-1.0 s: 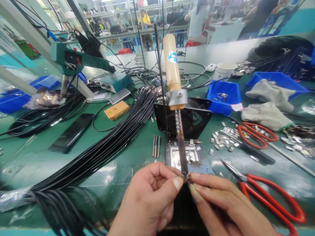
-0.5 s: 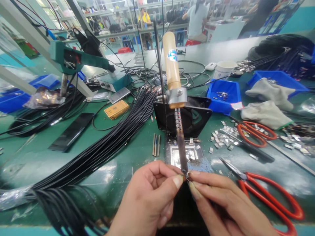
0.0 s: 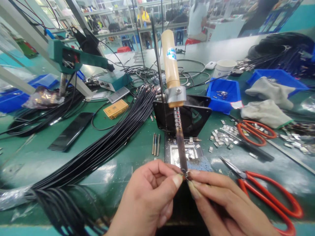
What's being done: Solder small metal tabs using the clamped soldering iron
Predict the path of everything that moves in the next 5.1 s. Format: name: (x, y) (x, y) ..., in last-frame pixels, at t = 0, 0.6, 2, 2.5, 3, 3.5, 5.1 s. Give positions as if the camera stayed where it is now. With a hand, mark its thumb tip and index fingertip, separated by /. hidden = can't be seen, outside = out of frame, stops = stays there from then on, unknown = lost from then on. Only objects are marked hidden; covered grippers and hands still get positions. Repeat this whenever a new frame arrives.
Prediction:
black cable with metal tab connector: (187, 178) (186, 177) (186, 176) (187, 188) (193, 218) (190, 225) (194, 230)
left hand: (182, 171)/(175, 182) (182, 172)/(174, 182) (182, 172)/(174, 182) (183, 185)/(179, 194) (193, 222)/(185, 211) (182, 226)/(189, 221) outside/(194, 235)
right hand: (197, 193)/(194, 191) (196, 195)/(195, 192) (195, 192)/(193, 190) (200, 203)/(198, 205) unknown

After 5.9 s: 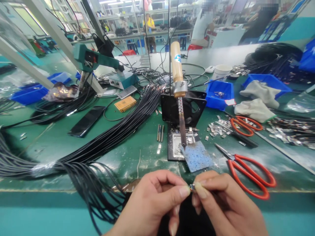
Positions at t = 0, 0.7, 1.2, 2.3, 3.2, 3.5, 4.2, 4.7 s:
black cable with metal tab connector: (192, 187) (190, 182) (189, 169) (186, 159) (186, 160) stops
left hand: (191, 186)/(187, 193) (190, 180)/(183, 191) (187, 166)/(179, 175) (183, 157)/(178, 167) (184, 158)/(178, 167) (185, 158)/(179, 167) stops
right hand: (201, 189)/(204, 194) (196, 182)/(196, 188) (207, 172)/(206, 172) (196, 170)/(195, 167) (194, 171)/(193, 168) (194, 171)/(193, 168) (195, 170)/(194, 169) (196, 164)/(195, 164)

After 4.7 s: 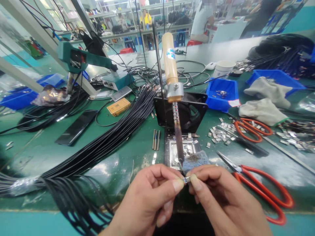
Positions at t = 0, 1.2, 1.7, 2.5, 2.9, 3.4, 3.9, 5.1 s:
black cable with metal tab connector: (187, 180) (186, 177) (185, 172) (184, 167) stops
left hand: (185, 179)/(177, 189) (185, 176)/(176, 185) (185, 170)/(175, 181) (183, 165)/(174, 175) stops
right hand: (197, 183)/(196, 183) (196, 192)/(197, 191) (194, 187)/(195, 185) (192, 176)/(192, 177) (191, 178)/(191, 176) stops

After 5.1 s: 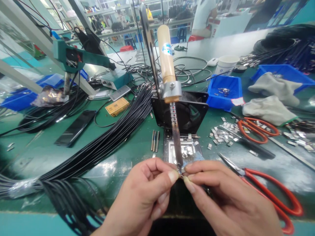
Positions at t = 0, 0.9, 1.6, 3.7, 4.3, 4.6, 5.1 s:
black cable with metal tab connector: (182, 172) (183, 185) (173, 214) (181, 172) stops
blue cleaning sponge: (195, 159) (197, 174) (183, 190) (209, 159) stops
left hand: (180, 171)/(172, 181) (179, 181)/(172, 192) (165, 218)/(161, 226) (181, 172)/(174, 183) stops
right hand: (190, 185)/(190, 185) (205, 169)/(212, 164) (194, 191)/(198, 189) unknown

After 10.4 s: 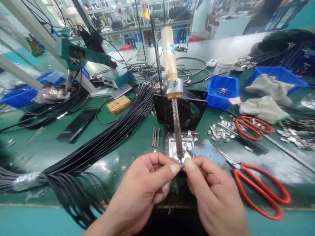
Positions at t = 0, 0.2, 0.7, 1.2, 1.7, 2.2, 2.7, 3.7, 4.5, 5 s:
black cable with metal tab connector: (182, 165) (183, 164) (183, 162) (183, 163) (183, 163) (183, 162) (183, 162) (184, 163) (184, 179) (89, 143)
left hand: (182, 162)/(175, 174) (182, 163)/(175, 174) (184, 162)/(176, 172) (183, 162)/(175, 172) (182, 163)/(175, 173) (184, 162)/(176, 171) (184, 161)/(175, 168) (185, 163)/(175, 171) (185, 177)/(177, 180) (112, 156)/(120, 151)
right hand: (187, 159)/(186, 179) (188, 160)/(186, 179) (187, 159)/(187, 177) (188, 159)/(188, 178) (188, 161)/(186, 178) (189, 160)/(190, 179) (188, 160)/(189, 178) (188, 160)/(188, 177) (190, 176)/(184, 179) unknown

